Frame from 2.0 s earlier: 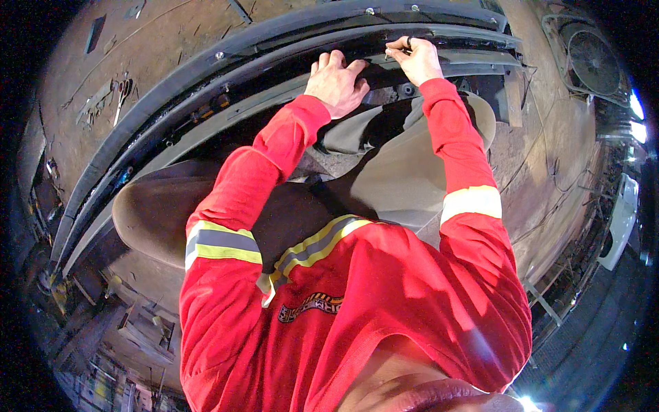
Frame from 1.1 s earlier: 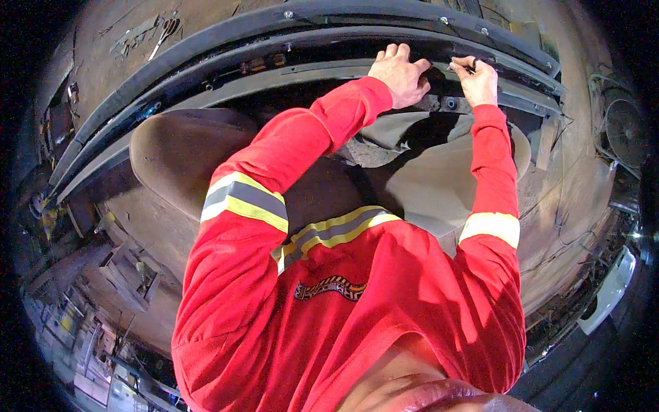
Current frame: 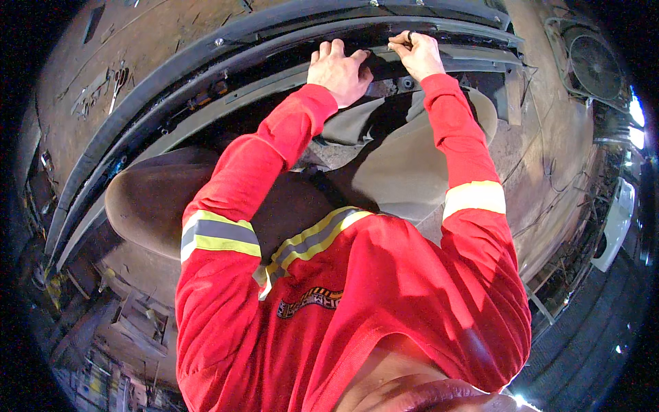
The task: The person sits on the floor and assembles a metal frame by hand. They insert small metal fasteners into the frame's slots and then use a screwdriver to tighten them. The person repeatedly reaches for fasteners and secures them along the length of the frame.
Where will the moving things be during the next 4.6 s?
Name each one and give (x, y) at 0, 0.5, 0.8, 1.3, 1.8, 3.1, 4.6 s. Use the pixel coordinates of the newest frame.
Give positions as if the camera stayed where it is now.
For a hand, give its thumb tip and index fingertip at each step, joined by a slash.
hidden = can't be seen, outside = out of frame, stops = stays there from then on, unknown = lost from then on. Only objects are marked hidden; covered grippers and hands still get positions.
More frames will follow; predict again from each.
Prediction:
left hand: (365, 70)/(365, 53) (358, 63)/(357, 50) (352, 54)/(351, 49) (357, 64)/(352, 56) (353, 77)/(354, 58) (352, 73)/(351, 61) (370, 75)/(367, 73)
right hand: (391, 45)/(393, 41) (390, 41)/(392, 38) (390, 40)/(392, 37) (391, 45)/(391, 42) (392, 48)/(392, 46) (399, 55)/(393, 45) (412, 70)/(405, 50)

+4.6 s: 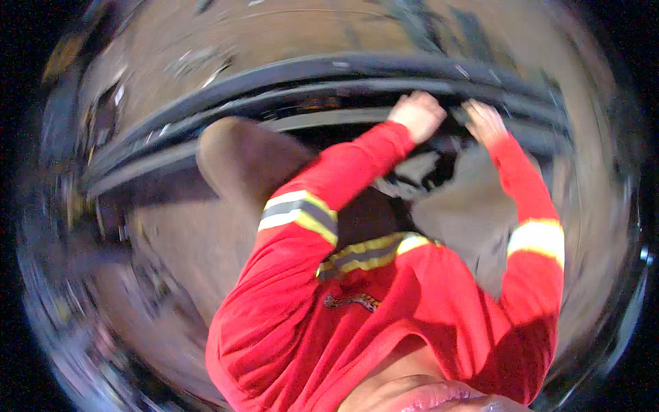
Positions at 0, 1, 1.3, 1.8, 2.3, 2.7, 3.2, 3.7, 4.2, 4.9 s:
left hand: (435, 118)/(433, 117) (423, 107)/(428, 95) (401, 114)/(406, 93) (389, 113)/(387, 96) (389, 112)/(387, 95) (389, 112)/(388, 94) (387, 111)/(393, 88) (335, 125)/(332, 105) (326, 131)/(323, 103) (323, 133)/(321, 107)
right hand: (468, 123)/(465, 103) (449, 109)/(448, 98) (446, 110)/(448, 97) (446, 109)/(449, 104) (445, 104)/(447, 103) (449, 103)/(448, 101) (447, 101)/(445, 99) (451, 100)/(438, 88) (355, 101)/(352, 91) (337, 104)/(340, 99)

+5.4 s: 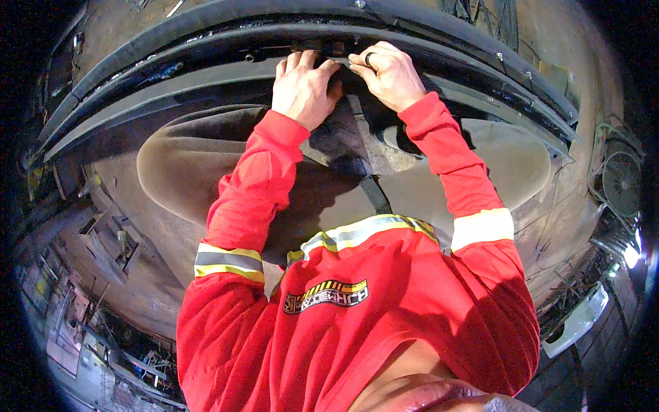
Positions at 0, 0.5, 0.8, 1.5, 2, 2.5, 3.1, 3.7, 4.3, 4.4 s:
left hand: (335, 83)/(335, 62) (335, 83)/(345, 56) (336, 82)/(348, 56) (335, 73)/(344, 55) (330, 72)/(343, 55) (336, 73)/(346, 56) (338, 76)/(343, 57) (339, 74)/(343, 58) (338, 67)/(367, 25) (334, 68)/(366, 22)
right hand: (353, 67)/(356, 61) (367, 80)/(358, 65) (363, 73)/(358, 64) (360, 68)/(355, 58) (359, 73)/(357, 67) (357, 72)/(359, 68) (353, 75)/(357, 71) (481, 105)/(486, 99) (463, 95)/(477, 47) (464, 95)/(476, 47)

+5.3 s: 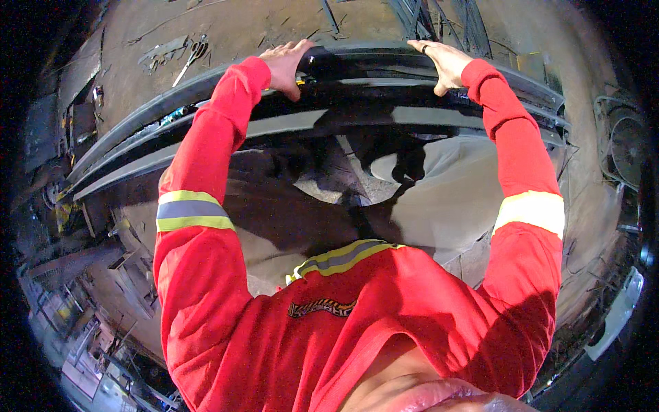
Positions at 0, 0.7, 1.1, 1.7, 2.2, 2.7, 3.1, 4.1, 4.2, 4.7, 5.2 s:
flat dark metal strip: hidden hidden hidden hidden (476, 28) outside (500, 33) (453, 50) (447, 56) (449, 43) (456, 43)
left hand: (293, 94)/(314, 44) (300, 108)/(312, 57) (312, 108)/(306, 65) (312, 111)/(305, 64) (309, 109)/(308, 65) (305, 98)/(310, 52) (338, 87)/(341, 56) (397, 129)/(399, 109) (395, 127)/(395, 115) (379, 139)/(377, 135) (372, 137)/(366, 134)
right hand: (440, 88)/(413, 41) (481, 31)/(485, 29) (476, 38)/(480, 38) (469, 33)/(474, 35) (471, 33)/(478, 34) outside (512, 22)/(515, 9) (451, 59)/(467, 45) (442, 66)/(460, 49) (426, 89)/(445, 68) (440, 84)/(445, 80)

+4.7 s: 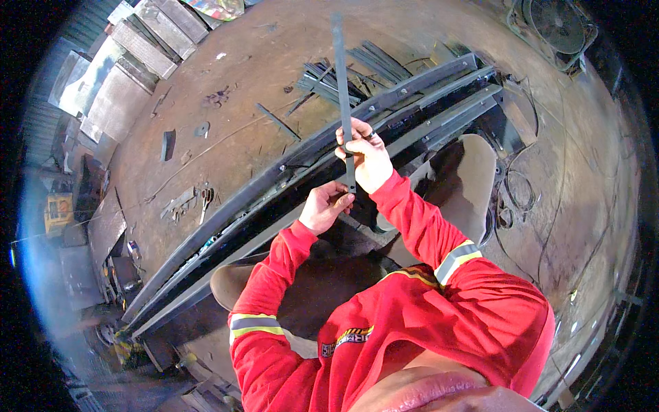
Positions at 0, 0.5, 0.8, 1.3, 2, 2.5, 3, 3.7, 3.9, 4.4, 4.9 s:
flat dark metal strip: (344, 103) (347, 99) (358, 114) (362, 156) (365, 155) (346, 168) (341, 168) (346, 178) stops
left hand: (350, 196)/(349, 195) (346, 198)/(342, 199) (340, 204)/(330, 200) (313, 206)/(309, 205) (310, 211)/(303, 210) (301, 210)/(296, 208) (297, 208)/(292, 206) (302, 214)/(301, 209) (304, 213)/(302, 211) stops
right hand: (350, 143)/(350, 121) (354, 133)/(354, 128) (353, 133)/(355, 123) (362, 144)/(367, 155) (354, 150)/(363, 162) (347, 158)/(354, 157) (342, 161)/(355, 155) (385, 139)/(388, 136) (386, 136)/(392, 130) (385, 130)/(390, 125) (384, 129)/(393, 127)

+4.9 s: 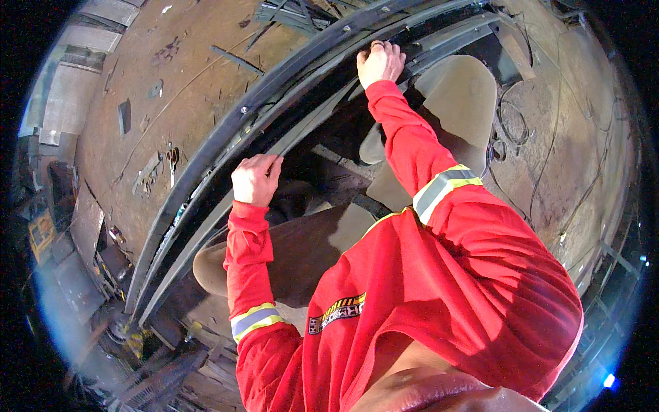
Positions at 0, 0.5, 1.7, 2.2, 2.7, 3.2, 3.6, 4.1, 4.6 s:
flat dark metal strip: (319, 109) (319, 107) (318, 98) (314, 100) (312, 101) (299, 99) (300, 98) (298, 98) (300, 91)
left hand: (280, 159)/(275, 157) (278, 157)/(273, 157) (269, 154)/(265, 152) (268, 154)/(263, 152) (267, 151)/(262, 151) (263, 141)/(257, 142) (264, 138)/(258, 140) (262, 136)/(254, 143) (263, 129)/(246, 118)
right hand: (362, 51)/(374, 48) (363, 55)/(374, 51) (329, 85)/(340, 78) (324, 88)/(337, 79) (322, 87)/(334, 78) (322, 82)/(336, 71) stops

